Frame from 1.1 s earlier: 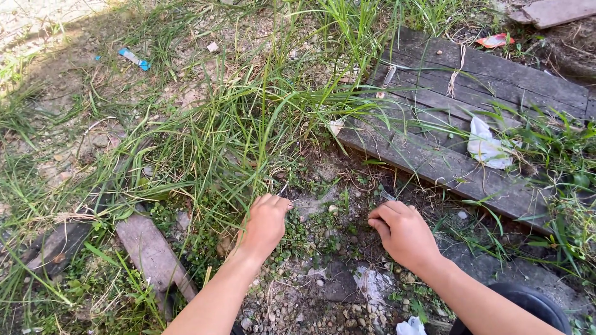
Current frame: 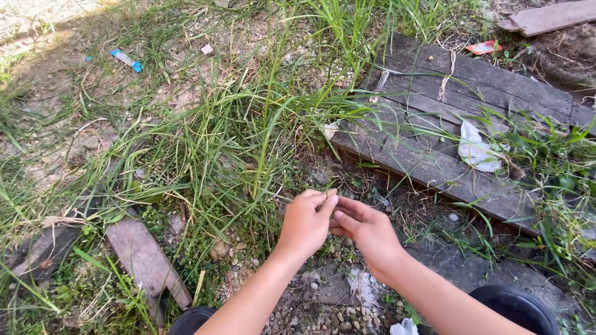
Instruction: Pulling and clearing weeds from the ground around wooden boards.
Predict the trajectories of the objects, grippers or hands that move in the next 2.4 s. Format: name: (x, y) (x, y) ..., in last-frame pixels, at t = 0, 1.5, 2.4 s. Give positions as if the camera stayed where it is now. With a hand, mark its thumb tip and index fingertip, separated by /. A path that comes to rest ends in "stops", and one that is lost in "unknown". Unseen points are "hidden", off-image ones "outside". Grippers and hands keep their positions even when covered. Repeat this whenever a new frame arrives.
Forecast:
left hand: (333, 198)/(335, 193) (285, 253)/(290, 226) (265, 243)/(276, 237)
right hand: (338, 213)/(332, 200) (329, 264)/(316, 236) (351, 254)/(341, 246)

